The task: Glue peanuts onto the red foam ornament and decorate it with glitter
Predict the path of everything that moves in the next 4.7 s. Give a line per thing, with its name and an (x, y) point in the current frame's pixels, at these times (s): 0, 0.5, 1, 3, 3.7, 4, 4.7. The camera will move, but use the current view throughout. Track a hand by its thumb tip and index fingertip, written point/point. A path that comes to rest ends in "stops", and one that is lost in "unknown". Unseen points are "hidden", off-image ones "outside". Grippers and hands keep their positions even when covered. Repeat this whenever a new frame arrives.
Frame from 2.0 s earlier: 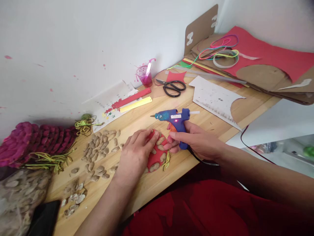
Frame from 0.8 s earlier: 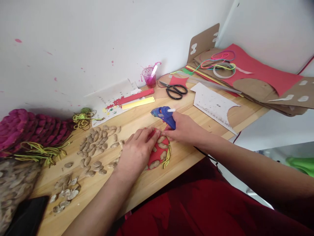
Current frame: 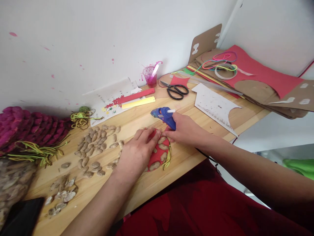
blue hot glue gun: (165, 115) (166, 116) (166, 116) (124, 111) (160, 99) stops
right hand: (165, 131)/(165, 122) (165, 130)/(166, 123) (165, 131)/(166, 122) (120, 135)/(133, 140) (152, 108)/(156, 106) stops

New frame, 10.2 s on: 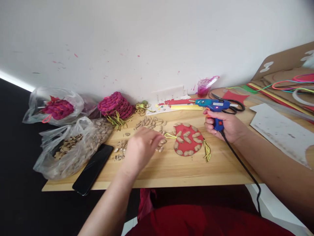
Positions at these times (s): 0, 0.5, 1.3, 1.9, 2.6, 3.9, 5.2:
blue hot glue gun: (216, 107) (214, 107) (209, 111) stops
left hand: (163, 137)/(162, 138) (164, 142)/(172, 142) (155, 148)/(156, 148) (161, 152)/(166, 152) (168, 153)/(166, 153) (189, 145)/(188, 147) (184, 146)/(184, 148)
right hand: (205, 113)/(205, 113) (204, 114)/(204, 114) (200, 119)/(200, 119) (201, 118)/(202, 119) (200, 122)/(201, 123) stops

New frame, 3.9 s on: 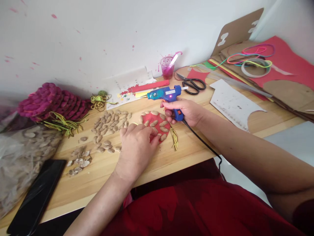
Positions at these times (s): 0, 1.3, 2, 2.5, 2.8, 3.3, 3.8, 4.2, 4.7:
blue hot glue gun: (169, 96) (169, 96) (169, 95) (169, 96) (169, 95) (169, 94) (171, 93) stops
left hand: (155, 136)/(155, 138) (151, 137)/(152, 139) (150, 136)/(152, 139) (134, 132)/(135, 136) (133, 135)/(133, 139) (139, 139)/(142, 135) (114, 140)/(117, 139) (119, 149)/(118, 145) (131, 148)/(128, 143)
right hand: (162, 105)/(163, 108) (162, 106)/(163, 108) (162, 105)/(163, 108) (162, 106)/(164, 108) (162, 105)/(164, 107) (162, 105)/(164, 107) (164, 102)/(166, 103) (163, 99)/(166, 99) (161, 102)/(165, 101)

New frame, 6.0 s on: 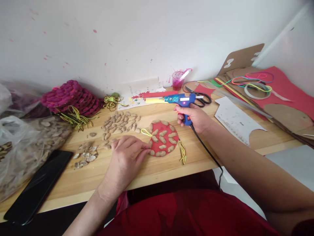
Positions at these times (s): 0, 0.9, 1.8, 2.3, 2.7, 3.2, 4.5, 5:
peanut shell: (162, 147) (160, 140) (166, 127) stops
left hand: (148, 147)/(148, 147) (160, 140)/(160, 142) (163, 126)/(164, 128) (162, 125)/(163, 126) (136, 122)/(132, 128) (106, 131)/(107, 134) (119, 125)/(122, 127) (128, 128)/(125, 131)

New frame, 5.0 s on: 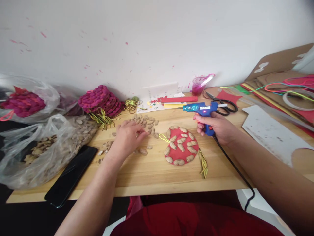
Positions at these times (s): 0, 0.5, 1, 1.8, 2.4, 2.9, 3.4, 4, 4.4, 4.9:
left hand: (146, 132)/(143, 135) (154, 136)/(155, 135) (151, 135)/(151, 135) (176, 131)/(174, 132) (171, 125)/(168, 127) (173, 129)/(175, 129) (176, 131)/(176, 131) (176, 131)/(175, 134) (176, 131)/(175, 132) (162, 119)/(163, 119)

